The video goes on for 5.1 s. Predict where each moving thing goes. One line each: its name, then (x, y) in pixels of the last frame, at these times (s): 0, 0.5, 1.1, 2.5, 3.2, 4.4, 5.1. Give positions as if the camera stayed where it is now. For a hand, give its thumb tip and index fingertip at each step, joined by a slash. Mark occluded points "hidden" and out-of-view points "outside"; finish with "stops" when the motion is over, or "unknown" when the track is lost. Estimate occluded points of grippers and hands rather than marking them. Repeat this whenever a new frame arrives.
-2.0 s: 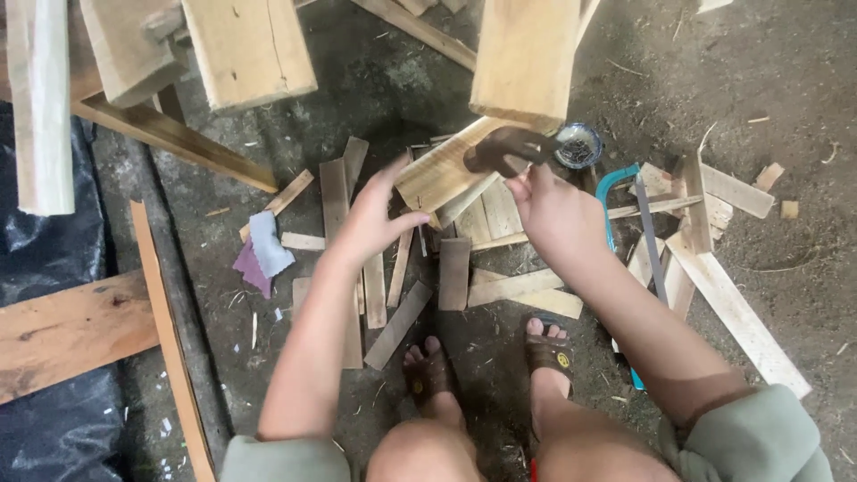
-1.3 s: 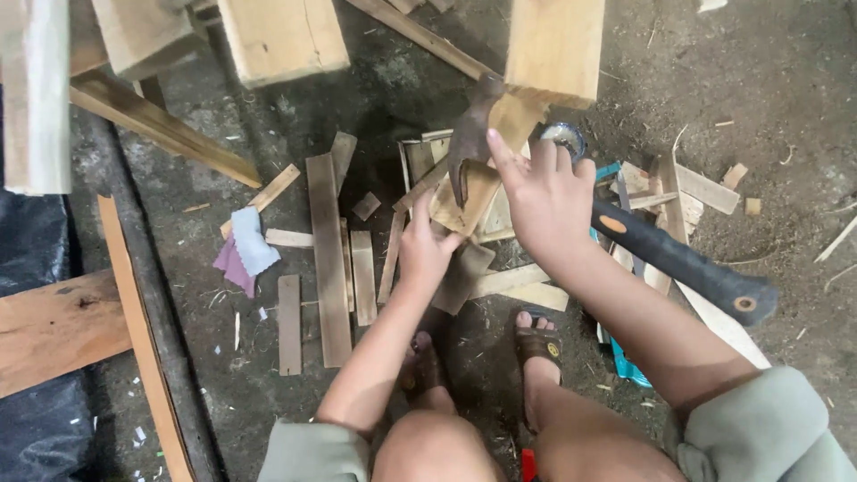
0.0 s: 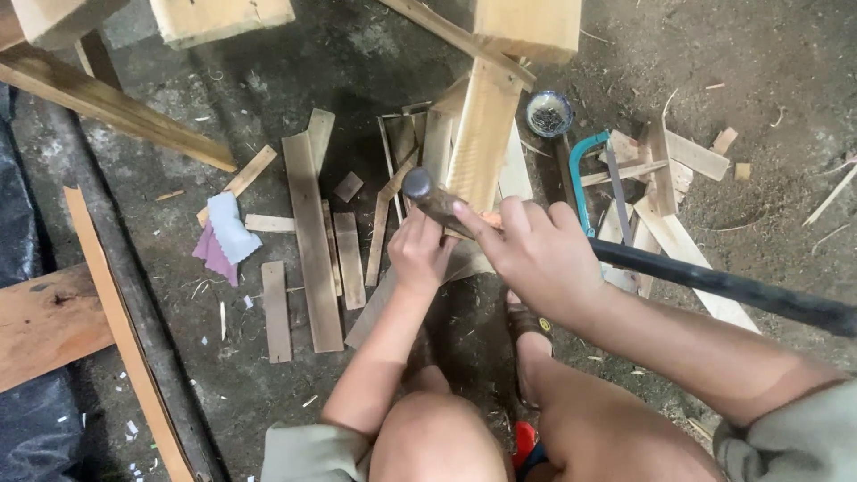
claw hammer with black grip: (600, 250) (604, 252) (607, 240) (611, 269) (612, 275) (609, 282) (592, 241)
wooden frame of joined light planks: (483, 134) (481, 132) (481, 133) (472, 134) (467, 131) (464, 133) (468, 127)
left hand: (467, 225)/(442, 211) (461, 226)/(439, 200) (460, 238)/(439, 202) (449, 234)/(427, 211) (445, 233)/(420, 197) (440, 229)/(417, 181) (444, 228)/(433, 196)
right hand: (509, 229)/(462, 204) (507, 230)/(464, 203) (508, 226)/(458, 198) (517, 245)/(454, 210) (519, 251)/(461, 211) (513, 243)/(465, 208) (470, 221)/(432, 193)

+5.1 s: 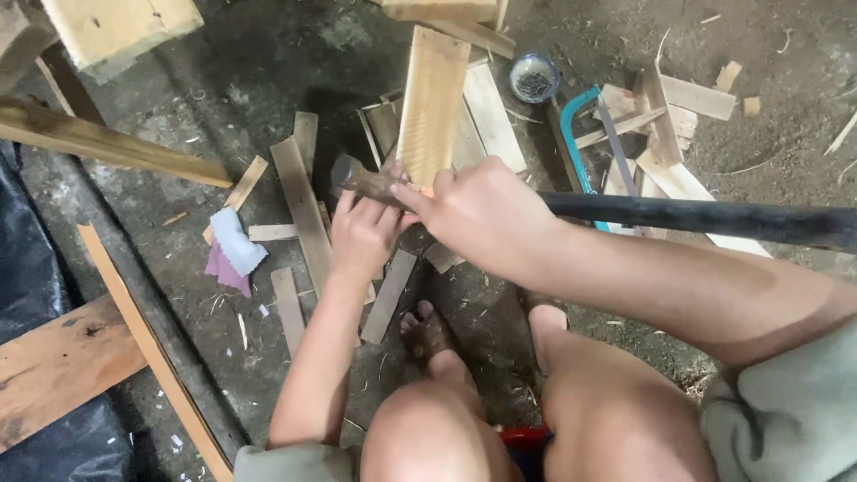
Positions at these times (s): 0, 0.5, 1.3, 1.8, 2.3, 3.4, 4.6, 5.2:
claw hammer with black grip: (569, 206) (571, 204) (564, 208) (549, 222) (566, 248) (528, 150) (512, 188) (531, 209)
wooden frame of joined light planks: (433, 107) (434, 107) (427, 109) (414, 114) (404, 119) (432, 120) stops
left hand: (425, 214)/(409, 183) (426, 213)/(408, 193) (421, 217)/(400, 192) (409, 214)/(386, 190) (393, 222)/(375, 185) (423, 215)/(406, 175) (431, 218)/(409, 181) (434, 216)/(412, 180)
right hand: (443, 204)/(400, 181) (454, 201)/(413, 171) (447, 206)/(402, 174) (446, 215)/(392, 192) (470, 238)/(412, 208) (536, 191)/(529, 142) (492, 169)/(497, 158) (454, 191)/(450, 192)

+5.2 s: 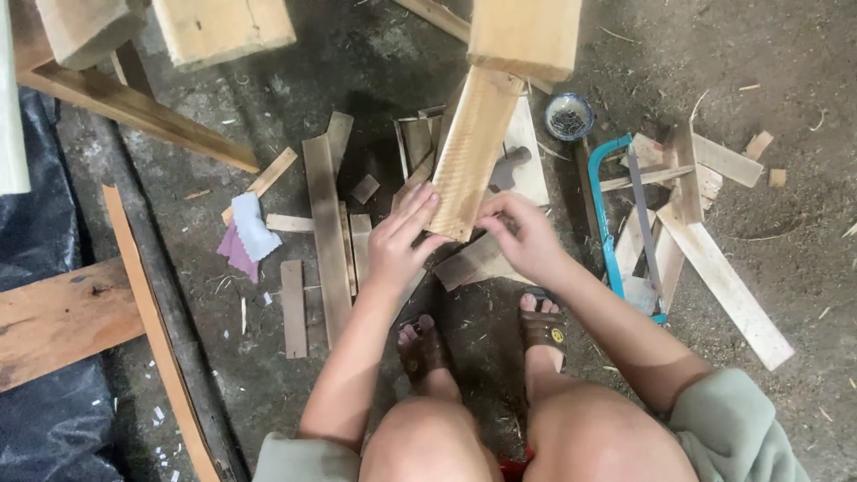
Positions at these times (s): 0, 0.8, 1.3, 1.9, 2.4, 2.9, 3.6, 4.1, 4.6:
left hand: (455, 238)/(440, 200) (473, 259)/(440, 202) (472, 246)/(433, 195) (472, 244)/(410, 189) (486, 231)/(443, 192) (469, 241)/(439, 200) (472, 240)/(438, 193) (422, 219)/(442, 201) (426, 219)/(443, 205)
right hand: (479, 217)/(475, 217) (579, 141)/(584, 134) (515, 192)/(508, 167) (480, 202)/(448, 194) (483, 212)/(453, 202) (493, 205)/(457, 201) (495, 212)/(457, 204) (492, 223)/(459, 207) (489, 222)/(455, 206)

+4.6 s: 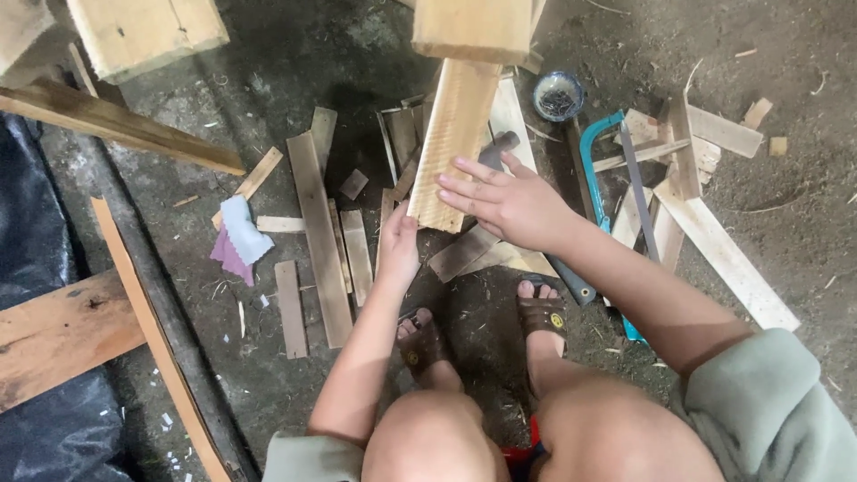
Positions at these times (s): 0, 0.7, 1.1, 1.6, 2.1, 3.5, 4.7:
wooden frame of joined light planks: (454, 141) (465, 124) (451, 136) (451, 137) (453, 137) (443, 130) (465, 139)
left hand: (412, 212)/(430, 196) (478, 207)/(438, 161) (466, 210)/(436, 169) (460, 216)/(428, 175) (462, 219)/(428, 174) (454, 236)/(420, 177) (452, 228)/(412, 168)
right hand: (476, 211)/(440, 197) (492, 187)/(469, 169) (586, 110)/(582, 106) (556, 117)/(550, 107) (569, 102)/(562, 96) (435, 210)/(440, 207) (451, 197)/(458, 194)

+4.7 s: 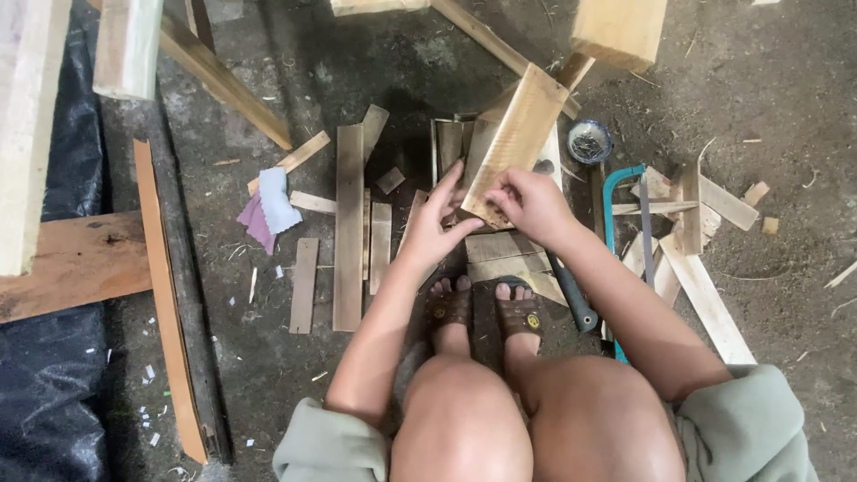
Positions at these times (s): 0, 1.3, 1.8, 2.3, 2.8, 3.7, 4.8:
left hand: (487, 221)/(463, 160) (482, 221)/(470, 192) (482, 219)/(471, 191) (471, 200)/(481, 205) (470, 201)/(478, 203) (474, 222)/(464, 189) (473, 214)/(464, 196)
right hand: (489, 195)/(495, 194) (487, 189)/(493, 192) (491, 189)/(498, 193) (496, 189)/(502, 191) (510, 179)/(514, 184) (502, 213)/(513, 214) (496, 219)/(508, 220)

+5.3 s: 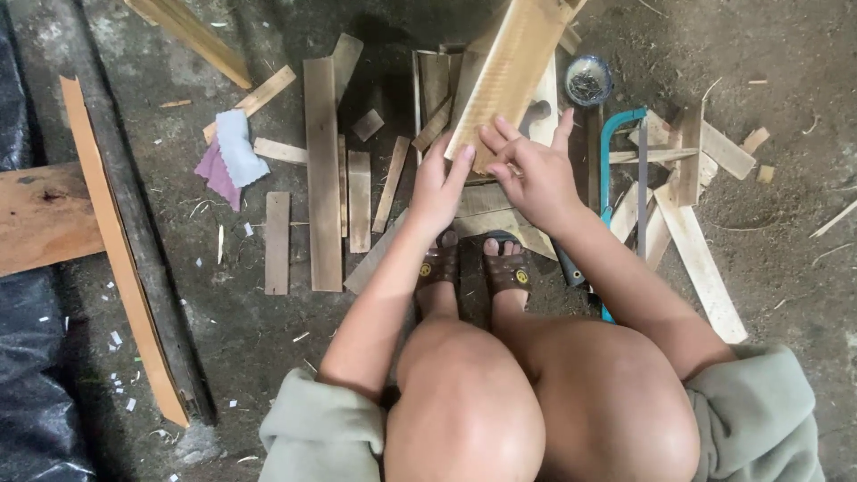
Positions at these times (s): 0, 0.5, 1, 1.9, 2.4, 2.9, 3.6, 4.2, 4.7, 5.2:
wooden frame of joined light planks: (509, 78) (508, 78) (514, 81) (527, 81) (514, 81) (512, 82) (524, 82) stops
left hand: (476, 146)/(470, 128) (473, 146)/(471, 133) (497, 198)/(464, 149) (505, 184)/(468, 124) (473, 142)/(483, 161) (479, 143)/(493, 131) (482, 142)/(480, 120) (454, 148)/(472, 135) (501, 189)/(470, 132) (496, 181)/(460, 146)
right hand: (484, 166)/(500, 166) (478, 168)/(493, 168) (494, 145)/(509, 144) (511, 140)/(523, 142) (501, 135)/(511, 101) (503, 137)/(505, 98) (506, 150)/(519, 153) (505, 140)/(515, 146) (506, 144)/(515, 149) (518, 139)/(529, 146)

